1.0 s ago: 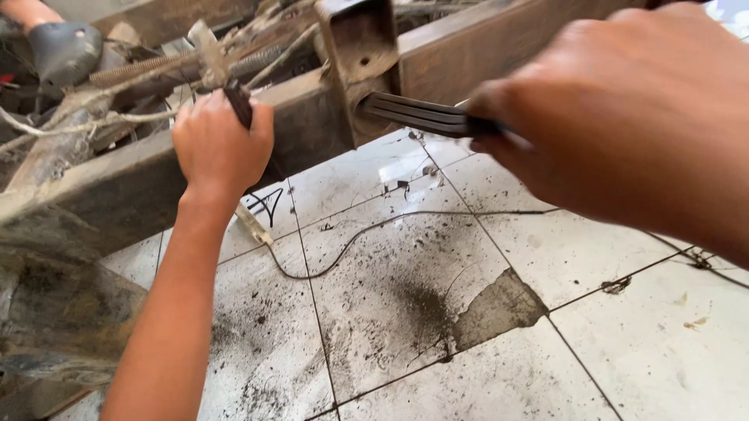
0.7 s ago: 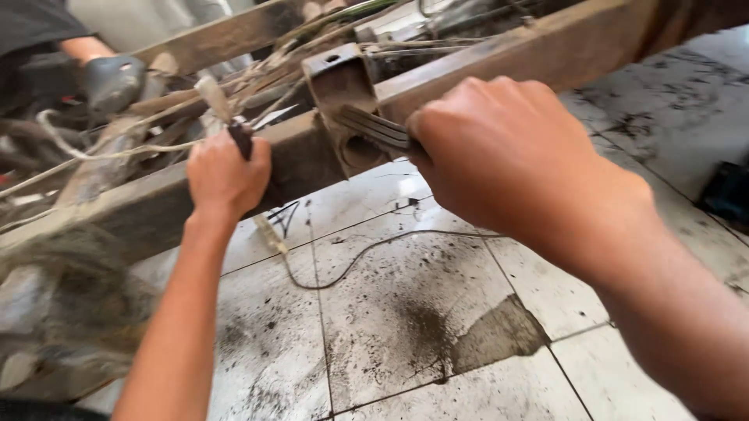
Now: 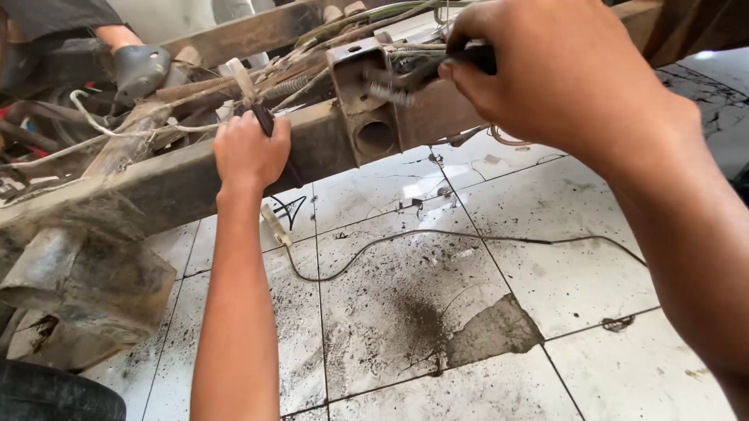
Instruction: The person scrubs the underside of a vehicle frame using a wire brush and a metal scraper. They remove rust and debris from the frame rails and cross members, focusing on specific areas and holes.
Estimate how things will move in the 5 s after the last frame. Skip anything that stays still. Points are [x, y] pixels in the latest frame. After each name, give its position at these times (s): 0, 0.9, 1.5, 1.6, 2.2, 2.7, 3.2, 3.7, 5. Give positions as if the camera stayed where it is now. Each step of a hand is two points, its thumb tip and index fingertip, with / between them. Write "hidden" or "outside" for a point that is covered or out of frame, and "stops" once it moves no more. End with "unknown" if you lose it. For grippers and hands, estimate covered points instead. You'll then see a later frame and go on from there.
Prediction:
black-handled wire brush: [435, 68] [375, 56] [394, 59] [382, 70] [387, 77] [408, 86] [424, 61] [530, 33] [457, 138]
metal scraper with dark handle: [258, 108] [243, 82] [248, 97] [248, 98] [250, 119] [264, 102] [262, 95] [266, 100] [268, 99]
left hand: [280, 115]/[264, 127] [267, 94]/[257, 112] [265, 105]/[260, 109] [266, 108]/[260, 110] [269, 127]/[256, 131] [281, 107]/[266, 115] [276, 106]/[269, 120] [279, 107]/[274, 120] [282, 104]/[272, 114]
right hand: [459, 70]/[469, 49] [386, 61]/[411, 71] [446, 78]/[399, 49] [427, 94]/[390, 62] [411, 99]/[393, 98] [445, 88]/[437, 81] [468, 68]/[443, 50] [517, 77]/[521, 50] [477, 132]/[468, 110]

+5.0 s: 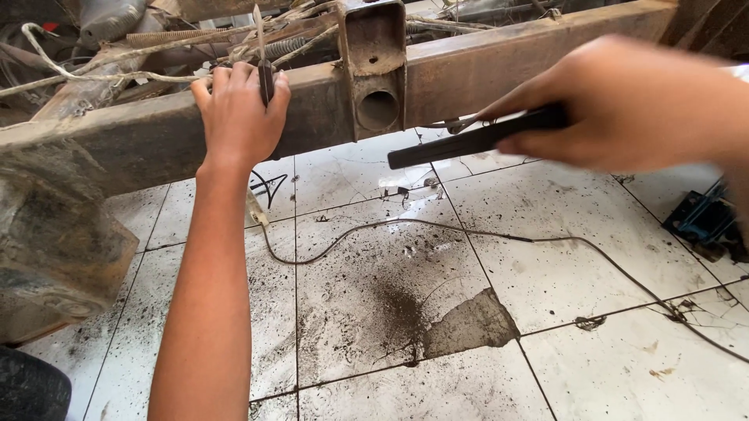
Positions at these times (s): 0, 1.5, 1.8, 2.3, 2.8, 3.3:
black-handled wire brush: [482, 138] [393, 116] [386, 120] [361, 115] [338, 153] [332, 74]
metal scraper with dark handle: [264, 70] [249, 55] [246, 50] [241, 57] [224, 54] [215, 59]
left hand: [281, 78]/[265, 88] [267, 66]/[249, 71] [264, 63]/[248, 72] [257, 69]/[243, 74] [237, 70]/[228, 95] [235, 70]/[227, 103]
right hand: [507, 134]/[495, 112] [398, 133]/[410, 150] [386, 124]/[388, 145] [361, 121]/[359, 140] [375, 208]/[354, 162] [361, 107]/[372, 113]

